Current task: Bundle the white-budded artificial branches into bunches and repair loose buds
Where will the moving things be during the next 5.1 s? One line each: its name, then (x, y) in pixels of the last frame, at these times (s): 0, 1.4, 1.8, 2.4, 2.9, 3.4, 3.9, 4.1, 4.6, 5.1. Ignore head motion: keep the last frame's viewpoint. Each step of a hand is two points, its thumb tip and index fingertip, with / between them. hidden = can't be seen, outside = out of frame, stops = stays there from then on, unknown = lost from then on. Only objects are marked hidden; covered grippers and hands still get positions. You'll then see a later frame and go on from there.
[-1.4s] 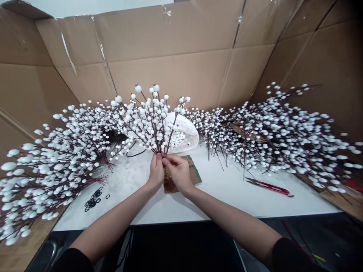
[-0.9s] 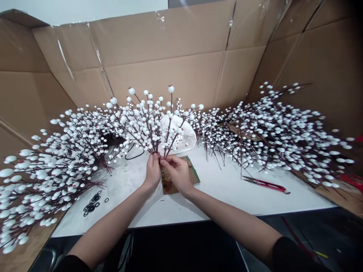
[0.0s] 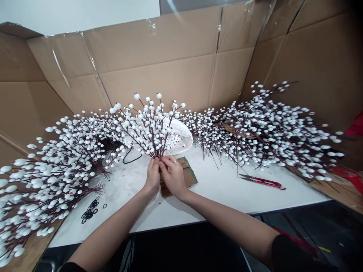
bunch of white-budded branches: (147, 128) (144, 127) (135, 126) (132, 125) (131, 125) (128, 128) stops
left hand: (159, 157)/(162, 158) (158, 155)/(158, 167) (157, 160)/(158, 173) (153, 160)/(155, 173) (153, 159)/(155, 171) (151, 156)/(152, 167) stops
right hand: (162, 162)/(156, 164) (191, 132)/(190, 135) (192, 131)/(196, 127) (194, 129)/(198, 126) (205, 115)/(209, 115) (191, 125)/(194, 123) (195, 121)/(197, 117) (198, 120)/(201, 116) (195, 125)/(199, 122) (209, 115)/(203, 115)

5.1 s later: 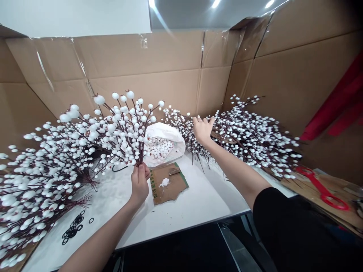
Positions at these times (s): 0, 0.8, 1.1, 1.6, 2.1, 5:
bunch of white-budded branches: (120, 134) (127, 136) (126, 135) (126, 136) (123, 137) (138, 135)
white-budded branch: (200, 127) (169, 131) (171, 130) (165, 137) (178, 138) hidden
right hand: (196, 122)/(191, 122) (167, 161)/(165, 158) (169, 159)/(167, 157) (159, 166)/(158, 169) (159, 170)/(157, 172) unknown

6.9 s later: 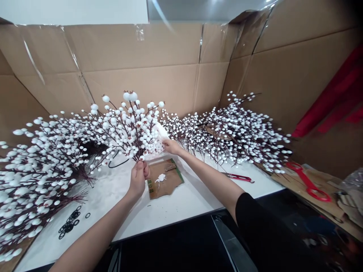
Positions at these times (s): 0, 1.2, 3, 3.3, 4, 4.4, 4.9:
white-budded branch: hidden hidden (175, 119) (174, 119) (170, 122) (174, 114) (193, 115)
right hand: (162, 146)/(163, 143) (176, 132)/(178, 129) (179, 130)/(182, 130) (179, 129)/(182, 129) (179, 129)/(182, 129) (182, 120)/(185, 121) (185, 122)/(184, 125)

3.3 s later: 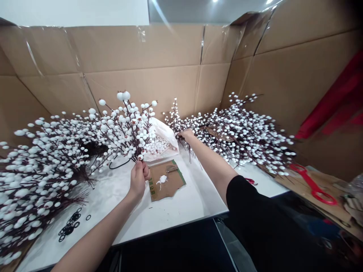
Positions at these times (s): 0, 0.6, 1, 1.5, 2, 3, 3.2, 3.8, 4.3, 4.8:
bunch of white-budded branches: (128, 131) (127, 130) (127, 129) (128, 130) (127, 130) (129, 132) (130, 133) (146, 137) (146, 137) (149, 126)
white-budded branch: (175, 120) (172, 123) (175, 115) (195, 116) (226, 140) (182, 134) (161, 133) hidden hidden hidden
left hand: (140, 159)/(142, 173) (140, 158)/(142, 172) (140, 158)/(141, 172) (140, 159)/(142, 173) (139, 159)/(141, 173) (141, 161)/(144, 175) (143, 163)/(148, 172) (151, 167)/(157, 169) (153, 167)/(161, 167) (158, 165)/(160, 182)
right hand: (180, 130)/(183, 130) (180, 130)/(183, 130) (183, 121)/(187, 121) (187, 123)/(186, 126) (212, 174)/(210, 175) (162, 169)/(158, 174) (155, 171)/(150, 174) (157, 172)/(151, 173) (157, 174)/(154, 170) (159, 167)/(153, 174)

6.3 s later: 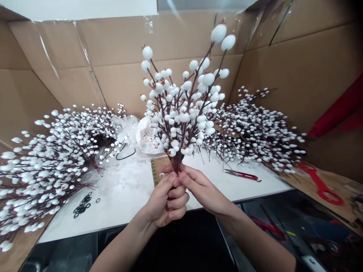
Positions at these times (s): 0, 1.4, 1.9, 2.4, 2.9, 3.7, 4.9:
bunch of white-budded branches: (181, 110) (164, 115) (161, 116) (170, 116) (170, 119) (150, 135) (172, 132)
left hand: (177, 170)/(175, 183) (164, 165)/(161, 164) (160, 162)/(157, 166) (158, 166)/(163, 165) (162, 168)/(165, 168) (165, 168)/(178, 176) (173, 168)/(179, 177)
right hand: (176, 170)/(164, 172) (170, 163)/(169, 178) (167, 167)/(164, 182) (174, 162)/(176, 178) (174, 171)/(177, 185) (160, 178)/(162, 189) (172, 176)/(163, 174)

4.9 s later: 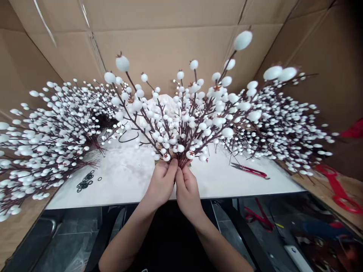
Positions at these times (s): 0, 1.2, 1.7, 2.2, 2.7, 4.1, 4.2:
bunch of white-budded branches: (181, 117) (192, 118) (195, 116) (193, 117) (199, 115) (205, 125) (198, 123)
left hand: (178, 157)/(184, 167) (175, 153)/(178, 162) (179, 154)/(179, 160) (177, 154)/(180, 165) (180, 153)/(184, 165) (151, 150)/(156, 162) (157, 153)/(160, 158)
right hand: (176, 165)/(166, 162) (179, 164)/(172, 157) (181, 163)/(173, 158) (180, 164)/(172, 158) (183, 161)/(175, 153) (186, 164)/(177, 171) (184, 166)/(177, 176)

